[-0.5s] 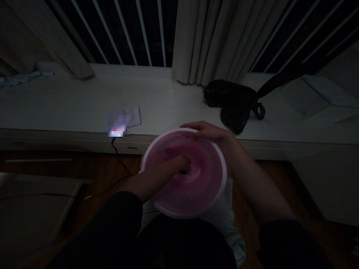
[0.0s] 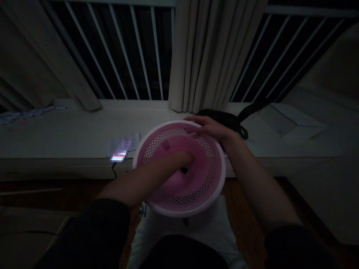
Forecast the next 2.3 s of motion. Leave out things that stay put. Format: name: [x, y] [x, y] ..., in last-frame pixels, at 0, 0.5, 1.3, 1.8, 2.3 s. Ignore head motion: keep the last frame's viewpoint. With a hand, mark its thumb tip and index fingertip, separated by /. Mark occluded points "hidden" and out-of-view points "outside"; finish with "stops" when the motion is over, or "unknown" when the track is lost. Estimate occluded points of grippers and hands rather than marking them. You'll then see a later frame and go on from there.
pink perforated plastic basket: [179, 168] [178, 152] [177, 140] [177, 137] [177, 135]
right hand: [196, 135]/[184, 121] [196, 121]/[187, 111] [192, 117]/[179, 106] [185, 109]/[174, 100] [183, 116]/[174, 110]

